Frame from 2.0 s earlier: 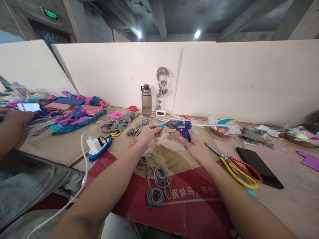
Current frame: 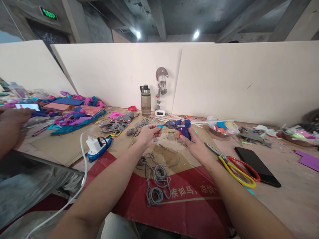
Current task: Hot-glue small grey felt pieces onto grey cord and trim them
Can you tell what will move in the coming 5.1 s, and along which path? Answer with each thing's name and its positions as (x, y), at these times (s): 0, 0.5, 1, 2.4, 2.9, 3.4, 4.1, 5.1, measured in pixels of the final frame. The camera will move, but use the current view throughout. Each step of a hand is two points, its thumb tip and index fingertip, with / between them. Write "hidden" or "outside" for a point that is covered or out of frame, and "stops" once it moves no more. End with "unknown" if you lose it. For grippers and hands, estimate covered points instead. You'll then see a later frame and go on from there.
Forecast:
blue hot glue gun: (183, 126) (182, 127) (177, 131) (178, 134) (188, 132) (191, 124) (184, 128) (181, 129)
right hand: (181, 135)/(180, 132) (181, 135)/(181, 129) (180, 138)/(178, 131) (184, 138)/(178, 130) (185, 136)/(186, 136) (187, 130)/(188, 132) (181, 135)/(181, 130) (181, 137)/(180, 130)

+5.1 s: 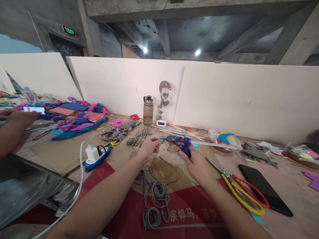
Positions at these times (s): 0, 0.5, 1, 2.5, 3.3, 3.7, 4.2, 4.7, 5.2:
small blue-backed felt piece: (162, 139) (162, 140) (162, 138) (167, 143) (171, 146) stops
left hand: (165, 140)/(161, 142) (165, 141)/(161, 143) (164, 139)/(160, 141) (169, 143)/(166, 143) (174, 147)/(172, 148) (175, 148)/(172, 149) (176, 150)/(173, 149) (174, 149)/(171, 150) (172, 149)/(171, 150)
right hand: (181, 151)/(181, 143) (182, 151)/(182, 143) (187, 149)/(188, 151) (180, 145)/(178, 147) (179, 147)/(176, 147) (179, 147)/(176, 147) stops

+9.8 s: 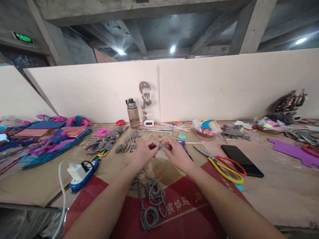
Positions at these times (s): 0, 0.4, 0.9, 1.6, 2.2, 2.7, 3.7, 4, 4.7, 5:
blue hot glue gun: (182, 143) (182, 143) (182, 143) (182, 143) (178, 145) (178, 138) (170, 103) (174, 135) (168, 142) (169, 142)
small blue-backed felt piece: (160, 148) (160, 147) (159, 146) (136, 132) (150, 137) (152, 138) (148, 138) (148, 137) (151, 138) (152, 138)
left hand: (159, 148)/(159, 150) (162, 147)/(160, 147) (161, 145)/(158, 146) (135, 131)/(135, 132) (148, 136)/(148, 137) (151, 137)/(150, 138) (149, 137)/(148, 138) (149, 137)/(147, 138) (151, 138)/(149, 140) (152, 138)/(150, 140)
right hand: (164, 149)/(163, 146) (164, 148)/(163, 148) (164, 147)/(163, 149) (156, 157)/(152, 158) (179, 146)/(183, 148) (179, 145)/(181, 147) (164, 110)/(168, 107) (172, 140)/(171, 140) (168, 150)/(166, 145) (168, 149)/(165, 145)

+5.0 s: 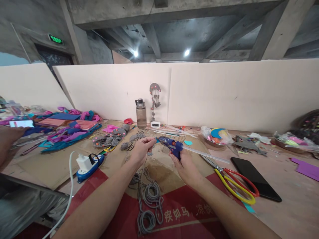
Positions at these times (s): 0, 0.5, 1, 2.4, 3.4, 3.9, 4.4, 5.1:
small blue-backed felt piece: (157, 140) (157, 140) (157, 140) (157, 140) (157, 140) (154, 138) (159, 142) (166, 147)
left hand: (157, 140)/(155, 142) (157, 140)/(155, 142) (157, 140)/(156, 141) (157, 140)/(155, 143) (157, 140)/(155, 142) (154, 138)/(153, 140) (159, 144)/(159, 144) (166, 147)/(165, 147)
right hand: (172, 154)/(170, 148) (172, 153)/(170, 148) (172, 154)/(171, 147) (173, 154)/(170, 147) (173, 154)/(171, 148) (174, 152)/(172, 151) (179, 148)/(181, 150) (168, 148)/(169, 150)

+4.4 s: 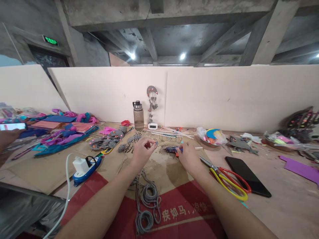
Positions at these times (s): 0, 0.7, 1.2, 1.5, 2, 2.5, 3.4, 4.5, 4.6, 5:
small blue-backed felt piece: (156, 143) (163, 147) (163, 148) (163, 149) stops
left hand: (156, 144)/(156, 145) (163, 148)/(162, 147) stops
right hand: (176, 148)/(178, 150) (165, 149)/(165, 150) (166, 148)/(166, 152) (167, 147)/(167, 151) (167, 148)/(168, 151) (167, 148)/(167, 151) (168, 148)/(167, 151) (166, 149)/(167, 153) (166, 149)/(167, 153) (165, 149)/(164, 150)

